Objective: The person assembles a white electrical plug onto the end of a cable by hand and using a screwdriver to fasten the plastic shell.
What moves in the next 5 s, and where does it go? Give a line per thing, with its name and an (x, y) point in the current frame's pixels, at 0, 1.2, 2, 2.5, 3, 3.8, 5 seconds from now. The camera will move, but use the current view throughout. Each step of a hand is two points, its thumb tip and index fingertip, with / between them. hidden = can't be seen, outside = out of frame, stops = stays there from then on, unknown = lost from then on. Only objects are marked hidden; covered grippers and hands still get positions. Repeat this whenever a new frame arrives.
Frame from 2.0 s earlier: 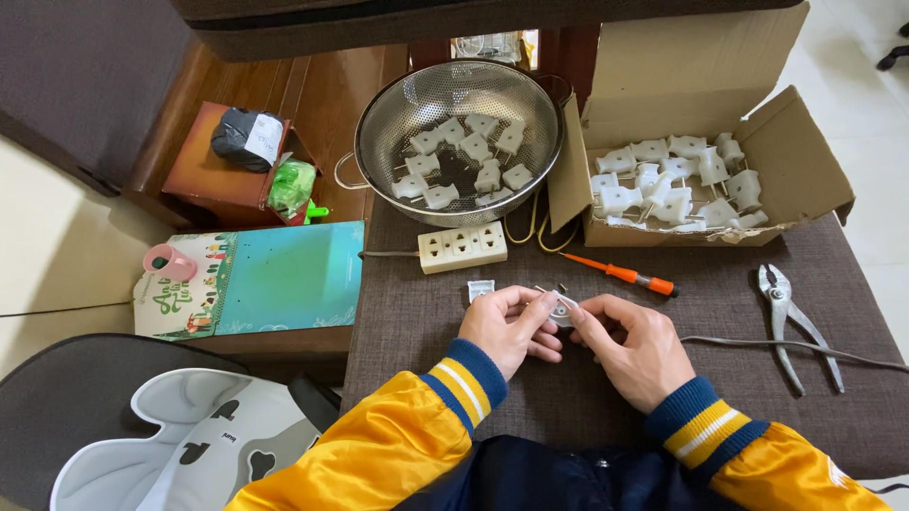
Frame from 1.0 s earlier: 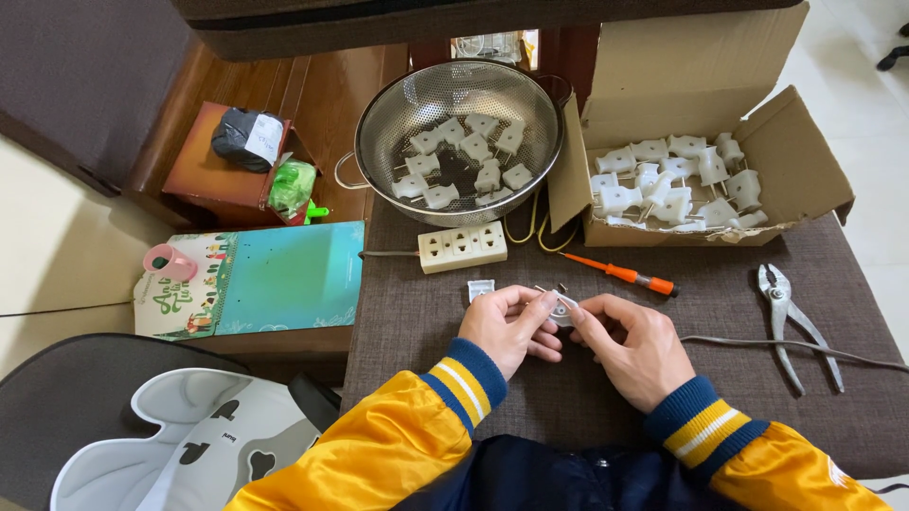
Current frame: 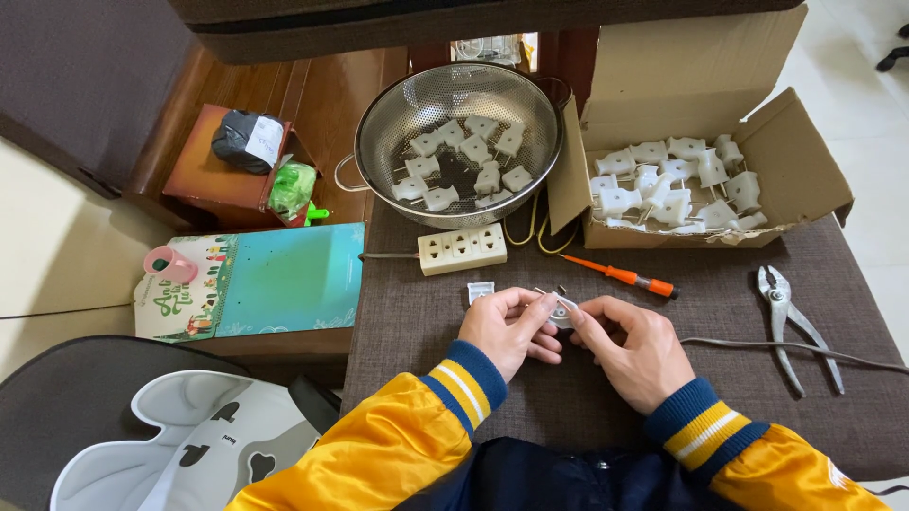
white plug body with metal pins: (561, 315) (534, 328) (515, 330) (516, 328) (515, 320) (507, 313) (526, 307)
white plug cover half: (481, 291) (481, 291) (481, 291) (495, 293) (510, 287) (501, 272) (501, 272)
grey electrical cable: (781, 345) (789, 354) (776, 359) (773, 352) (771, 339) (745, 315) (737, 316)
left hand: (556, 299)/(556, 309) (528, 313)/(538, 328) (511, 312)/(511, 324) (513, 311)/(512, 320) (510, 306)/(508, 311) (500, 298)/(498, 306) (524, 298)/(521, 297)
right hand: (574, 315)/(564, 319) (576, 318)/(563, 295) (539, 330)/(509, 313) (551, 325)/(507, 310) (553, 317)/(518, 305) (526, 302)/(519, 287) (534, 300)/(533, 301)

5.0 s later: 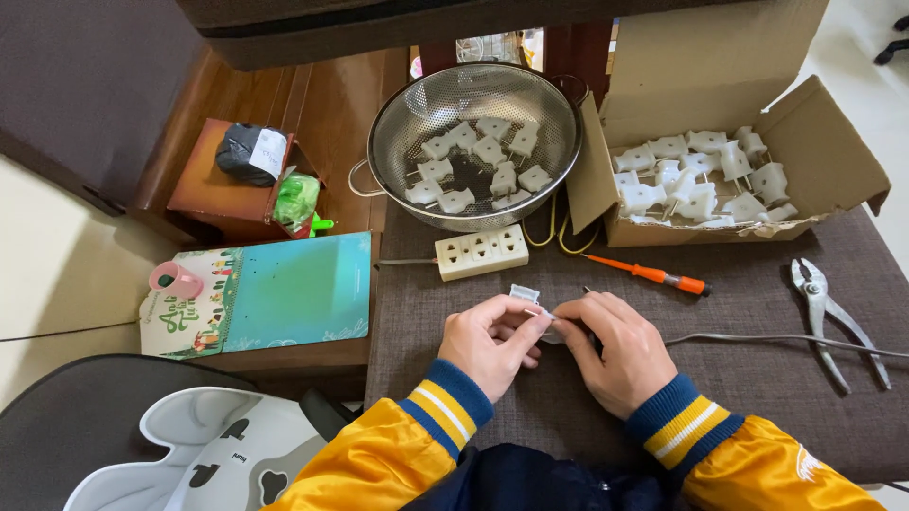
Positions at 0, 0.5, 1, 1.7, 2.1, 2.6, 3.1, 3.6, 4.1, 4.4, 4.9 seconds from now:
white plug body with metal pins: (551, 329) (553, 330) (553, 329) (557, 330) (566, 322) stops
grey electrical cable: (778, 336) (782, 338) (783, 337) (781, 338) (789, 339) stops
right hand: (558, 322)/(557, 323) (561, 323)/(560, 322) (557, 325)/(559, 323) (563, 324)/(563, 325) (572, 313)/(569, 311) (572, 313)/(571, 310) (574, 311)/(571, 307) (574, 311)/(571, 309) (579, 309)/(573, 306) (575, 315)/(569, 309) (571, 315)/(566, 307)

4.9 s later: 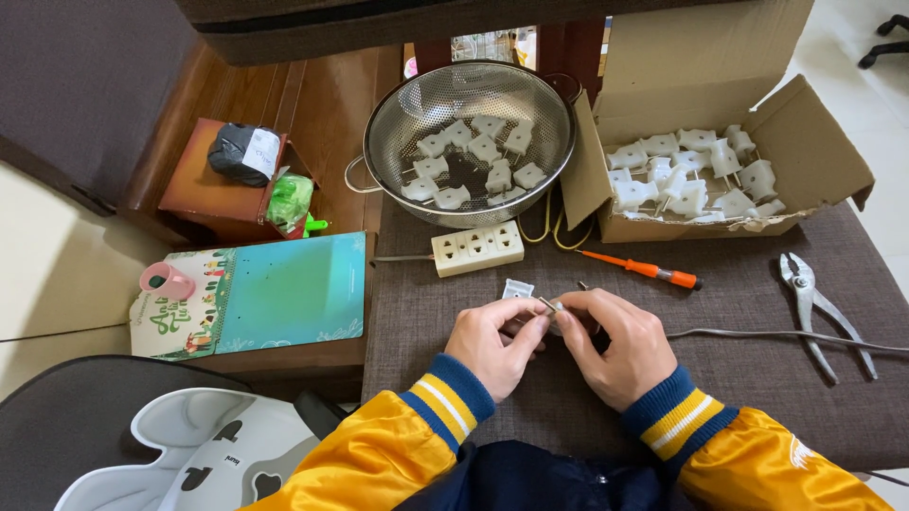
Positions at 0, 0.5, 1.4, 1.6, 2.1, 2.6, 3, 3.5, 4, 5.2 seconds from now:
white plug body with metal pins: (554, 321) (555, 324) (557, 328) (556, 334) (553, 340) (534, 361) (537, 357) (534, 351) (546, 328) (546, 328)
white plug cover half: (517, 291) (517, 291) (517, 291) (517, 291) (517, 291) (518, 298) (541, 317) stops
grey electrical cable: (778, 334) (781, 335) (784, 336) (784, 336) (781, 341) (770, 345) (772, 346) (767, 348) (775, 332) (775, 325)
left hand: (543, 319)/(548, 309) (547, 322)/(550, 318) (558, 317)/(555, 316) (559, 321)/(560, 314) (550, 318)/(548, 325) (534, 350)/(530, 348) (535, 349)/(529, 347) (532, 341)/(527, 339) (543, 318)/(542, 316) (542, 321)/(543, 315)
right hand: (562, 312)/(557, 304) (562, 317)/(559, 316) (565, 318)/(558, 324) (559, 324)/(560, 330) (571, 315)/(559, 328) (535, 332)/(510, 304) (535, 333)/(538, 317) (544, 320)/(543, 308) (546, 327)/(550, 316) (555, 321)/(548, 310)

